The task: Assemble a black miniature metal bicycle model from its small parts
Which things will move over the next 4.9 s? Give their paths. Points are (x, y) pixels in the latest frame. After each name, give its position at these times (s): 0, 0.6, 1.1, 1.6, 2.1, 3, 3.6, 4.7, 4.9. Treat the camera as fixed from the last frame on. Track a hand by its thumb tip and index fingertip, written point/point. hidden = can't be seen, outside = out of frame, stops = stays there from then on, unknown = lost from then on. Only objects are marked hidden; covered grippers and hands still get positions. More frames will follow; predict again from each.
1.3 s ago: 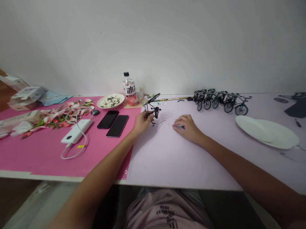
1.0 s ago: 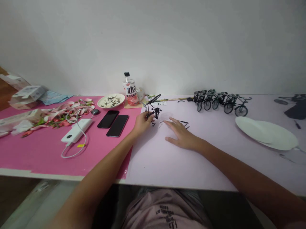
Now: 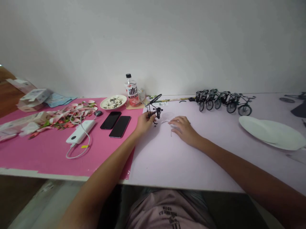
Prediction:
black miniature bicycle frame: (154, 111) (157, 111) (161, 114) (165, 116) stops
left hand: (156, 114)/(155, 116) (161, 114)/(160, 117) (167, 118)/(165, 120) (169, 122)/(168, 120) (170, 123)/(168, 121) (171, 123)/(169, 122) (172, 123)/(170, 123) (172, 127)/(168, 121) (172, 127)/(169, 121)
right hand: (172, 129)/(167, 125) (172, 128)/(172, 128) (172, 128)/(173, 127) (170, 132)/(174, 126) (170, 131)/(176, 124) (172, 127)/(177, 125) (173, 126)/(177, 123) stops

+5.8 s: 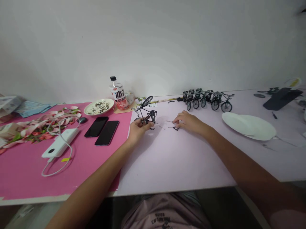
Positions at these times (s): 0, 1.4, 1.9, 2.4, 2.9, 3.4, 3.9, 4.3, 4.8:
black miniature bicycle frame: (147, 114) (140, 111) (146, 114) (144, 113) (131, 108) stops
miniature spoked bicycle wheel: (138, 121) (138, 121) (138, 121) (138, 121) (138, 121) (138, 121) (141, 122) (143, 120) (149, 126)
left hand: (154, 123)/(150, 119) (147, 118)/(143, 114) (152, 123)/(148, 118) (150, 121)/(147, 117) (138, 114)/(135, 113) stops
right hand: (176, 126)/(174, 126) (159, 137)/(152, 128) (160, 133)/(155, 136) (161, 133)/(158, 134) (149, 129)/(143, 129) (145, 123)/(144, 125) (139, 124)/(141, 125) (143, 121)/(144, 121) (147, 123)/(148, 126)

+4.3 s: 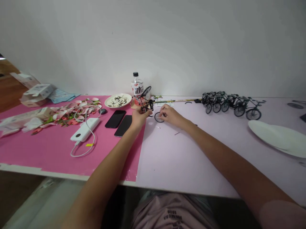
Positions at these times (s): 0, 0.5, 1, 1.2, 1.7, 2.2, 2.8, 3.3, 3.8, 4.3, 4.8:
miniature spoked bicycle wheel: (160, 117) (165, 124) (171, 131) (171, 131) (170, 132) (171, 132) (171, 133) (171, 132) stops
right hand: (159, 118)/(159, 119) (163, 121)/(163, 124) (168, 125)/(167, 123) (172, 131)/(168, 128) (172, 133)/(167, 131) stops

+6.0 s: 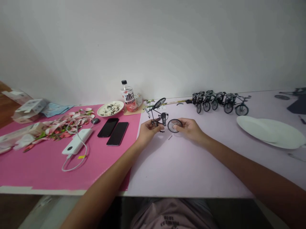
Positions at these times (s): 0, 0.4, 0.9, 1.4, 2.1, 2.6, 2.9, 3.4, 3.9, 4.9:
black miniature bicycle frame: (157, 116) (155, 115) (164, 120) (165, 121) (164, 122) (164, 122) (164, 121) (165, 122) (163, 121) (163, 121)
left hand: (164, 126)/(161, 121) (163, 124)/(158, 119) (170, 131)/(167, 126) (171, 133)/(168, 127) (170, 133)/(167, 128) (169, 133)/(166, 128) (169, 132)/(166, 127) (169, 133)/(166, 126) (168, 132)/(165, 126) (168, 130)/(166, 128)

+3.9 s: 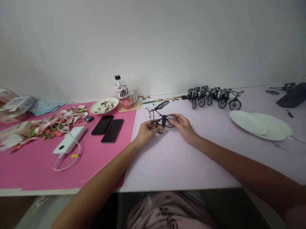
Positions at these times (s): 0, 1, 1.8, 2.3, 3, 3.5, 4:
miniature spoked bicycle wheel: (170, 121) (167, 123) (165, 125) stops
right hand: (170, 119)/(171, 116) (168, 123)/(169, 118) (166, 125)/(169, 121) (166, 125)/(167, 123) (166, 125)/(167, 124) stops

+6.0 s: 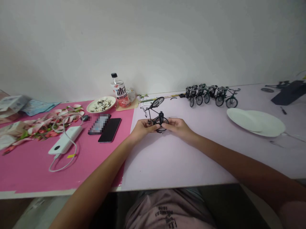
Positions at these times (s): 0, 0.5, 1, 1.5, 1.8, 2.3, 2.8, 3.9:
black miniature bicycle frame: (155, 116) (156, 116) (155, 116) (147, 112) (146, 111) (144, 111) (148, 114) (154, 115)
miniature spoked bicycle wheel: (162, 124) (163, 124) (161, 123) (155, 117) (153, 117) (152, 116) (155, 119) (160, 120)
thin metal axle pin: hidden hidden hidden (164, 132) (163, 132) (165, 129) (164, 123) (163, 125)
left hand: (162, 126)/(161, 123) (163, 128)/(161, 123) (162, 128)/(160, 122) (157, 120)/(153, 116) (156, 119)/(151, 116) (155, 118)/(150, 116) (158, 122)/(154, 118) (162, 124)/(159, 120)
right hand: (162, 124)/(162, 125) (162, 124)/(163, 125) (162, 123)/(163, 124) (169, 118)/(168, 118) (163, 133)/(162, 134) (167, 126)/(167, 130) (165, 123)/(163, 123) (164, 126)/(162, 126)

